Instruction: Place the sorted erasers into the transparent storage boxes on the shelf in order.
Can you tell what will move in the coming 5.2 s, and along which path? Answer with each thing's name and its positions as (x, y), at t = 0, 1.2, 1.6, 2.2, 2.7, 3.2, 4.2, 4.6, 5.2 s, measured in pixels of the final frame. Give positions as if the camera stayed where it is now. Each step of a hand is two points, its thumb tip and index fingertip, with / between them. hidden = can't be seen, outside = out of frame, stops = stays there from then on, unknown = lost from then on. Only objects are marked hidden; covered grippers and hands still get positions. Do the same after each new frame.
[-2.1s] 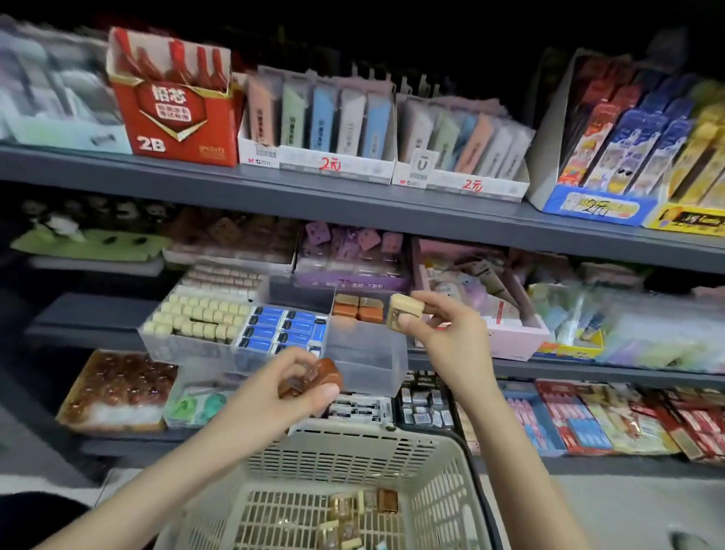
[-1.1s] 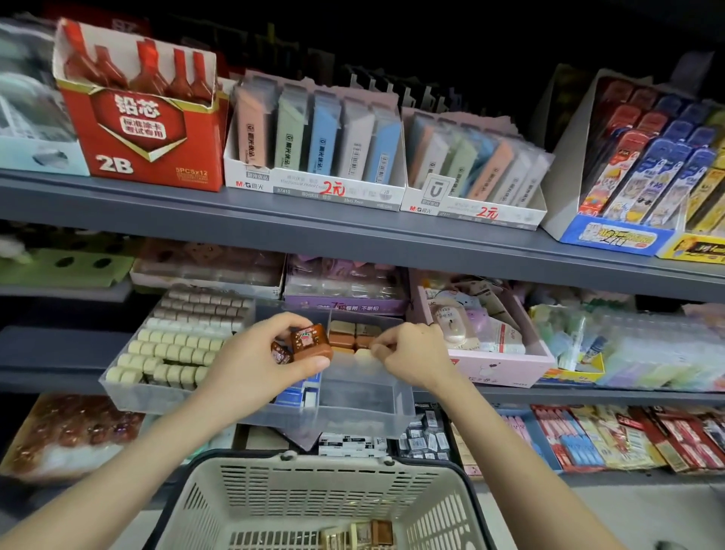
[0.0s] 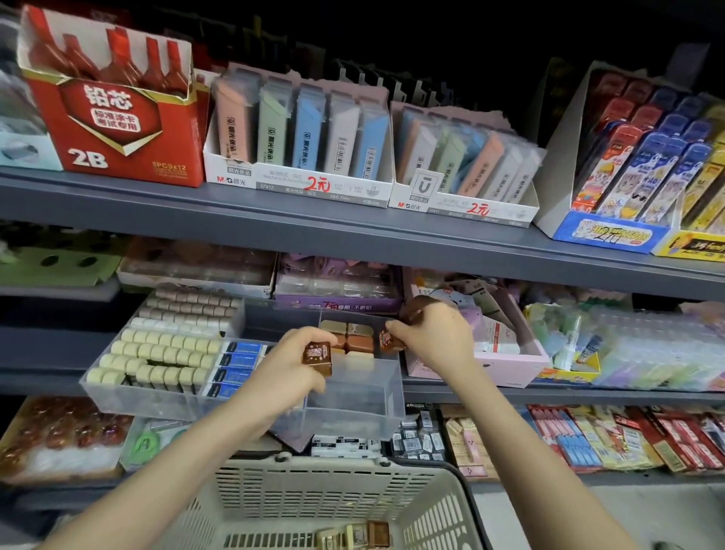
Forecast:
orange-capped eraser: (318, 357) (341, 375) (323, 388) (327, 375) stops
orange-capped eraser: (378, 533) (378, 533) (378, 533) (378, 533) (378, 533) (378, 533) (354, 545) outside outside
yellow-capped eraser: hidden hidden hidden hidden hidden outside (332, 541) (341, 544) (339, 545)
left hand: (321, 382)/(342, 339) (328, 393)/(311, 356) (319, 398)/(293, 372) (319, 400)/(292, 372) outside/(254, 547) outside outside/(304, 510) outside/(316, 520) outside
right hand: (387, 317)/(403, 325) (346, 369)/(353, 372) (326, 370)/(335, 375) (327, 372)/(347, 367) (355, 545)/(362, 539) outside/(397, 534) outside/(343, 533) outside outside

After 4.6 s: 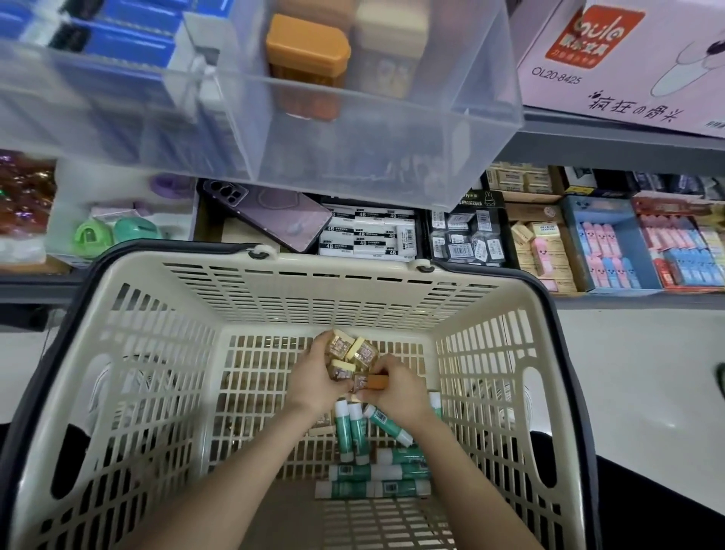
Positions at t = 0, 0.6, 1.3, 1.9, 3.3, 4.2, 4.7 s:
orange-capped eraser: (373, 381) (379, 386) hidden hidden hidden (297, 77) (297, 77)
yellow-capped eraser: (361, 353) (358, 355) (277, 363) hidden hidden (311, 88) (292, 128)
yellow-capped eraser: (342, 369) (320, 367) (187, 270) outside outside outside outside
left hand: (355, 383)/(333, 328) (343, 386)/(332, 364) (276, 449)/(298, 261) unknown
right hand: (360, 390)/(370, 369) (345, 395)/(354, 374) (531, 282)/(491, 227) outside unknown

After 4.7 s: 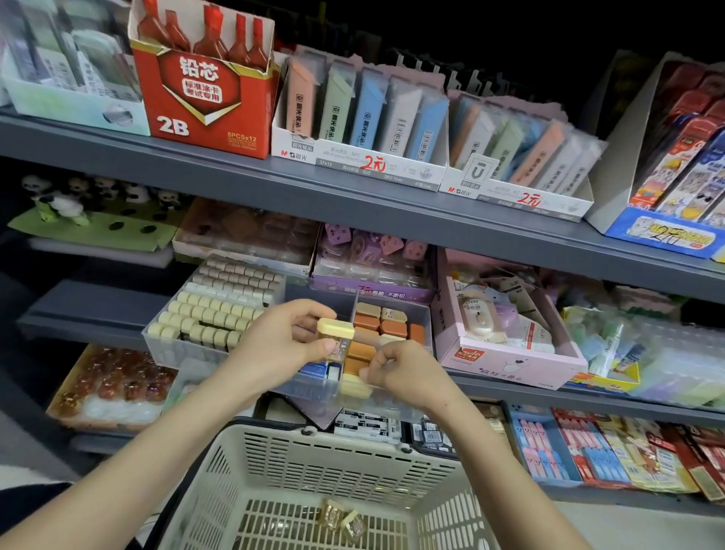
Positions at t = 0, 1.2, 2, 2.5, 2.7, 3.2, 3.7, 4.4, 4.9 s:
yellow-capped eraser: (335, 332) (389, 358) stops
yellow-capped eraser: (352, 523) (352, 523) (352, 523) (347, 526) (363, 532) (386, 532) (389, 532) (444, 390) (389, 365)
beige-capped eraser: (331, 514) (331, 514) (331, 514) (331, 514) (331, 514) (345, 533) (349, 532) (336, 418) (332, 353)
beige-capped eraser: outside outside outside outside outside hidden hidden (308, 417) (306, 349)
left hand: (335, 343)/(341, 316) (362, 357)/(362, 351) outside outside outside (355, 537)/(345, 519) (364, 544)/(352, 524) (367, 452)/(344, 411) (351, 371)/(340, 345)
right hand: (358, 371)/(367, 381) (380, 366)/(388, 349) outside (340, 532)/(356, 523) (352, 539)/(368, 530) (384, 544)/(392, 533) (386, 541)/(393, 527) (435, 383)/(439, 377) (401, 373)/(392, 372)

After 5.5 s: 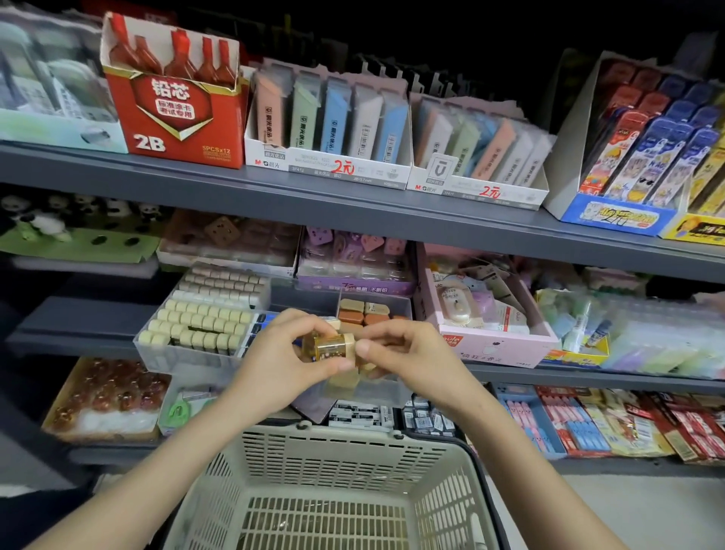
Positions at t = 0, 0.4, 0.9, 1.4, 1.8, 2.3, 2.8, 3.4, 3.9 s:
beige-capped eraser: (333, 348) (365, 338) (375, 367) (375, 376) (376, 382) stops
beige-capped eraser: (308, 346) (330, 333) (339, 342) (358, 349) (415, 341) (403, 371) (402, 373) (397, 369) (397, 369)
left hand: (352, 365)/(341, 337) (362, 350)/(357, 332) (340, 351)/(354, 310) (361, 364)/(360, 327) (383, 367)/(386, 331) (375, 390)/(369, 384) (373, 381)/(369, 372) outside outside
right hand: (354, 347)/(350, 339) (377, 342)/(375, 330) (367, 363)/(364, 353) (386, 344)/(373, 332) (411, 325)/(417, 319) (385, 367)/(404, 372) (405, 354)/(408, 369) outside outside

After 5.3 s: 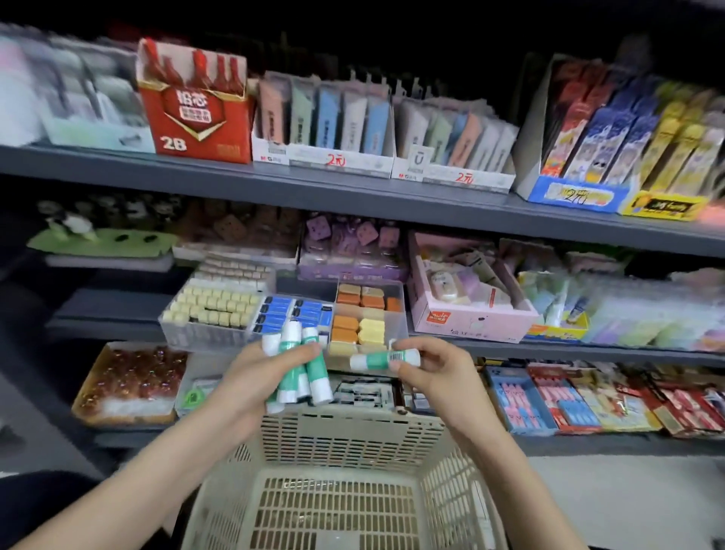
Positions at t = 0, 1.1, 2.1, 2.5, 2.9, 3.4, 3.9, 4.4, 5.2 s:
green and white glue stick: (385, 359) (304, 285) (277, 272) stops
green and white glue stick: (316, 366) (251, 268) (249, 270) (282, 271) (311, 268) (291, 276) stops
green and white glue stick: (301, 369) (241, 276) (238, 279) (259, 287) (240, 285) (244, 289) (265, 285) (323, 263) (307, 279)
green and white glue stick: (289, 362) (232, 267) (226, 272) (245, 283) (226, 280) (229, 285) (250, 287) (259, 282) (276, 276)
green and white glue stick: (273, 372) (217, 277) (214, 282) (231, 283) (215, 289) (216, 281) (239, 278) (242, 289) (258, 278)
left hand: (326, 351)/(315, 345) (262, 256)/(255, 257) (255, 258)/(249, 261) (275, 268)/(272, 265) (253, 265)/(250, 268) (251, 278)/(251, 273) (282, 283)/(284, 273) (258, 262)/(264, 268) (273, 266)/(268, 255)
right hand: (391, 363)/(391, 350) (300, 266)/(304, 267) (281, 256)/(283, 251) (291, 289)/(292, 273) (320, 265)/(319, 264) (296, 263)/(291, 258) (280, 259)/(270, 264) (313, 262)/(319, 256) (316, 272)/(310, 256)

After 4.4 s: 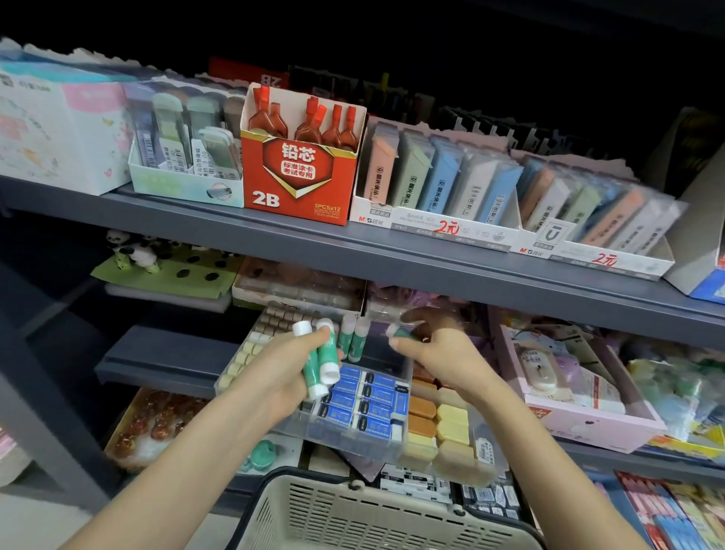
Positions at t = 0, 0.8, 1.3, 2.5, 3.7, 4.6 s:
green and white glue stick: (402, 335) (374, 343) hidden hidden (376, 348) (376, 348)
green and white glue stick: (327, 350) (347, 345) (373, 364) (382, 351) (389, 353) (389, 353)
green and white glue stick: (309, 359) (328, 347) (356, 352) (396, 355) (402, 355) (402, 355)
left hand: (331, 329)/(335, 335) (347, 336)/(344, 323) (381, 358)/(384, 337) (376, 345)/(397, 316) outside outside
right hand: (391, 333)/(396, 323) (386, 337)/(379, 315) (366, 342)/(359, 317) (391, 334)/(388, 318) outside outside

